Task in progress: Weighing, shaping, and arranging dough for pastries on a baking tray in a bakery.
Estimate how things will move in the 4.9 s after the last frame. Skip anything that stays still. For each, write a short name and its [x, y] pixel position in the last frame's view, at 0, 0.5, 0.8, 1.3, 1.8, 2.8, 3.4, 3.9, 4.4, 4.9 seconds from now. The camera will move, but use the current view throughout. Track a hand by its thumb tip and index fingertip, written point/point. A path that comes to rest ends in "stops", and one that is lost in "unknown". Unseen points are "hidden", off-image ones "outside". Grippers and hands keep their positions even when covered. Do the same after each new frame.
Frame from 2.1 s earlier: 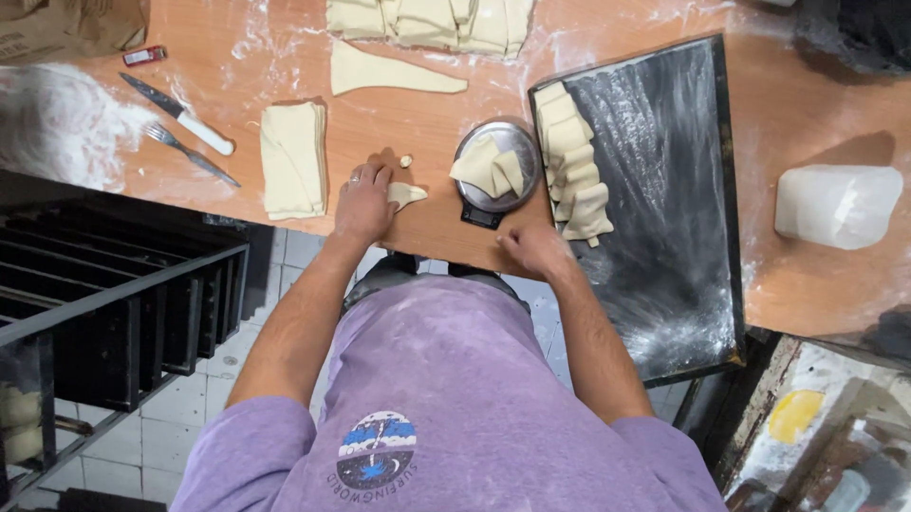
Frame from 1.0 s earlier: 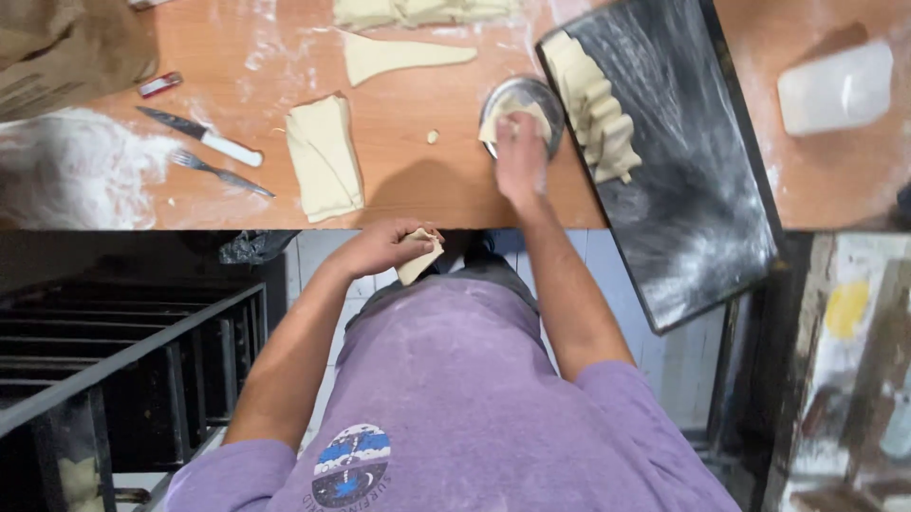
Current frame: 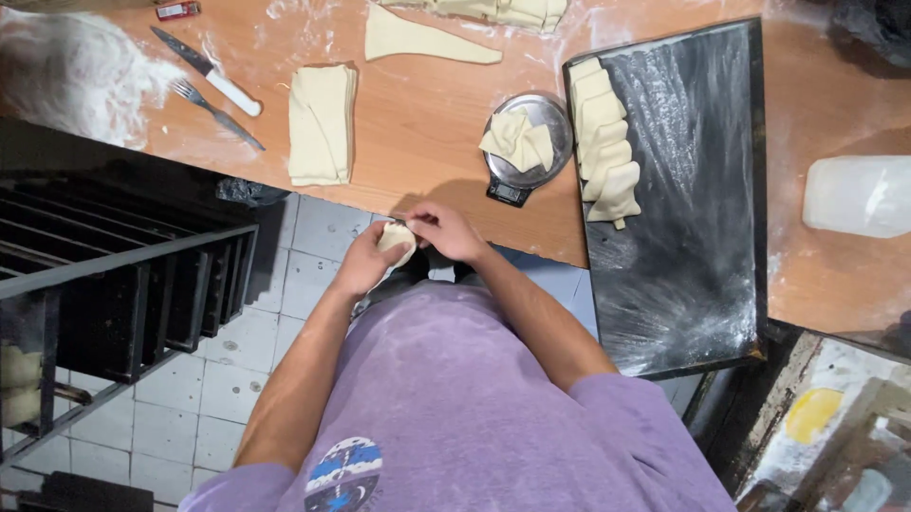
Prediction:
dough triangle with added scraps: [518, 141] [518, 141] [518, 141] [490, 149] [507, 148] [508, 138] [508, 138] [493, 157] [518, 180] [534, 188]
flat dough scrap: [397, 242] [445, 248] [445, 235] [420, 203] [395, 171] stops
left hand: [406, 247]/[399, 230] [459, 260]/[457, 244] [452, 238]/[445, 226] [431, 151]/[429, 144] [478, 186]/[491, 169] [440, 170]/[448, 153] [434, 170]/[443, 147] [472, 161]/[471, 151] [493, 213]/[506, 161] [494, 151]/[496, 139]
right hand: [412, 226]/[408, 220] [460, 245]/[460, 240] [463, 234]/[455, 236] [515, 179]/[527, 164] [541, 210]/[551, 199] [546, 227]/[554, 215] [528, 184]/[536, 167] [520, 202]/[528, 190] [538, 226]/[542, 214] [556, 227]/[568, 223]

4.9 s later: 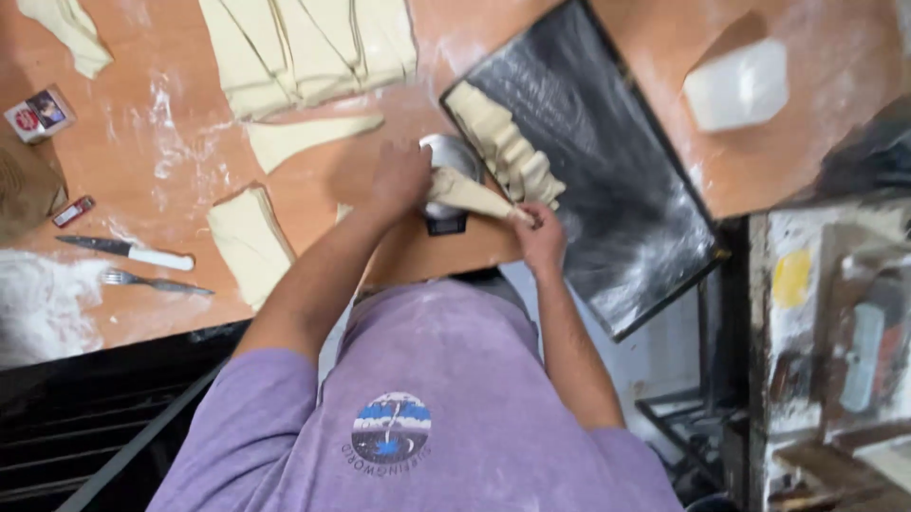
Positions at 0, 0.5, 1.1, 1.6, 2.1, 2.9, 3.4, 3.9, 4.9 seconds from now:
dough triangle with added scraps: [467, 193] [555, 225] [582, 214] [551, 197] stops
small stack of dough triangles: [252, 245] [252, 245] [252, 245] [252, 245] [252, 245] [252, 245] [257, 247] [267, 243] [289, 229]
left hand: [424, 174]/[422, 163] [525, 194]/[528, 214] [559, 210]/[564, 178] [437, 214]/[424, 197] [380, 250]/[364, 236] [272, 291]/[263, 283] [282, 284]/[275, 275] [296, 247]/[293, 240] [303, 233]/[299, 230]
right hand: [508, 216]/[519, 208] [530, 230]/[544, 219] [586, 193]/[610, 176] unknown

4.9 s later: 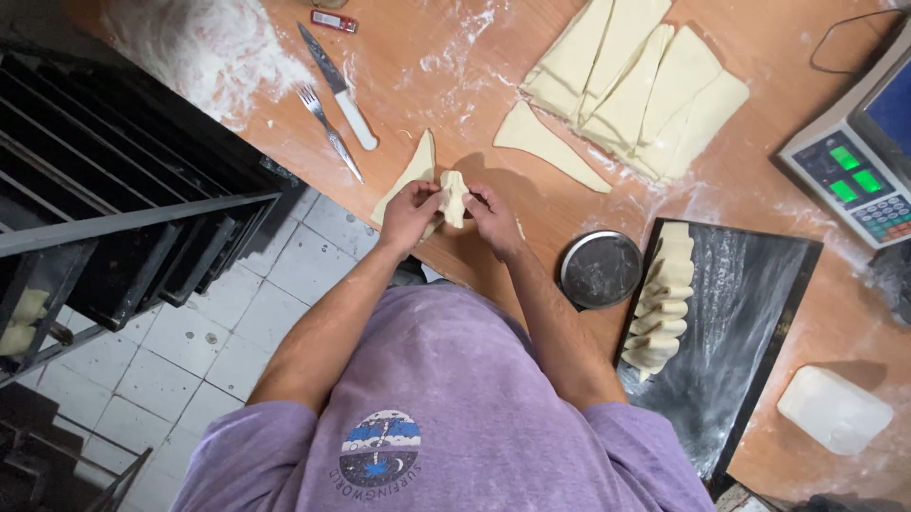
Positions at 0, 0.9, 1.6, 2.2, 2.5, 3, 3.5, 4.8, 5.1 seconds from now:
flat dough scrap: [552, 302] [552, 302] [552, 302] [552, 302] [552, 302] [552, 302] [533, 267] [521, 341] [534, 348]
small stack of dough triangles: [453, 198] [449, 204] [454, 204] [535, 242] stops
single dough triangle: hidden hidden [388, 239] [531, 324] [625, 332] [649, 285] [644, 292] stops
left hand: [443, 198]/[439, 189] [430, 191]/[435, 193] [373, 243]/[379, 220] [516, 260]/[503, 262] [598, 249]/[587, 239] [562, 232]/[567, 212] [500, 251]/[500, 231] [504, 323]/[503, 298] [510, 322]/[504, 309]
right hand: [467, 195]/[461, 189] [472, 191]/[471, 183] [476, 195]/[487, 171] [517, 299]/[517, 306] [621, 376]/[609, 383] [626, 290]/[618, 288] [531, 315]/[536, 306] [510, 333]/[512, 318] [522, 350]/[529, 328]

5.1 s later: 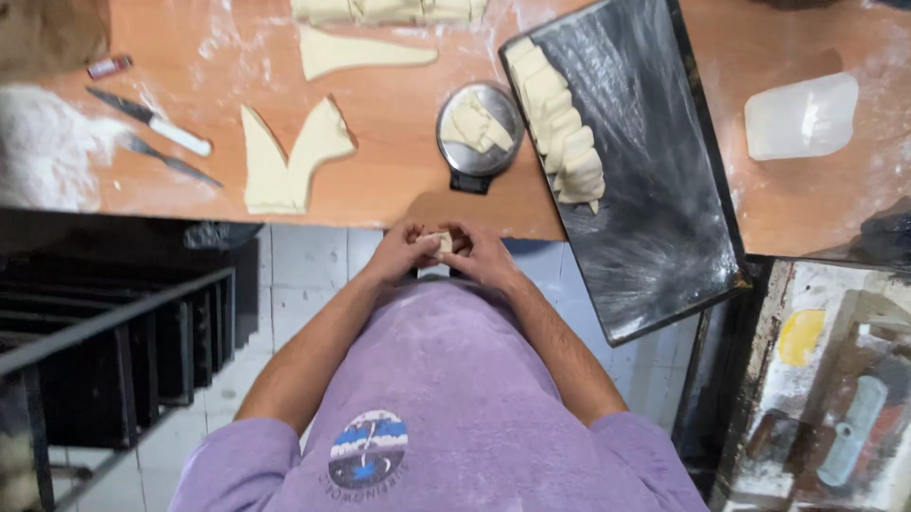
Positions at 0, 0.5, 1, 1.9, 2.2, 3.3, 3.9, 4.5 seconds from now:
flat dough scrap: [437, 245] [468, 248] hidden hidden hidden [400, 192] stops
single dough triangle: [475, 125] [475, 125] [473, 124] [467, 112] [452, 101] [471, 126] [498, 145] [566, 183]
left hand: [434, 243]/[430, 236] [461, 244]/[460, 243] [422, 183]/[431, 163] [460, 144]/[466, 134] [459, 148]/[467, 136] [398, 194]/[397, 170] [489, 174]/[486, 120] [511, 168]/[505, 148]
right hand: [442, 256]/[442, 234] [468, 260]/[463, 233] [491, 153]/[498, 125] [501, 173]/[507, 147] [469, 149]/[474, 134] [511, 185]/[525, 159] [524, 199]/[517, 195] [578, 218]/[573, 210]

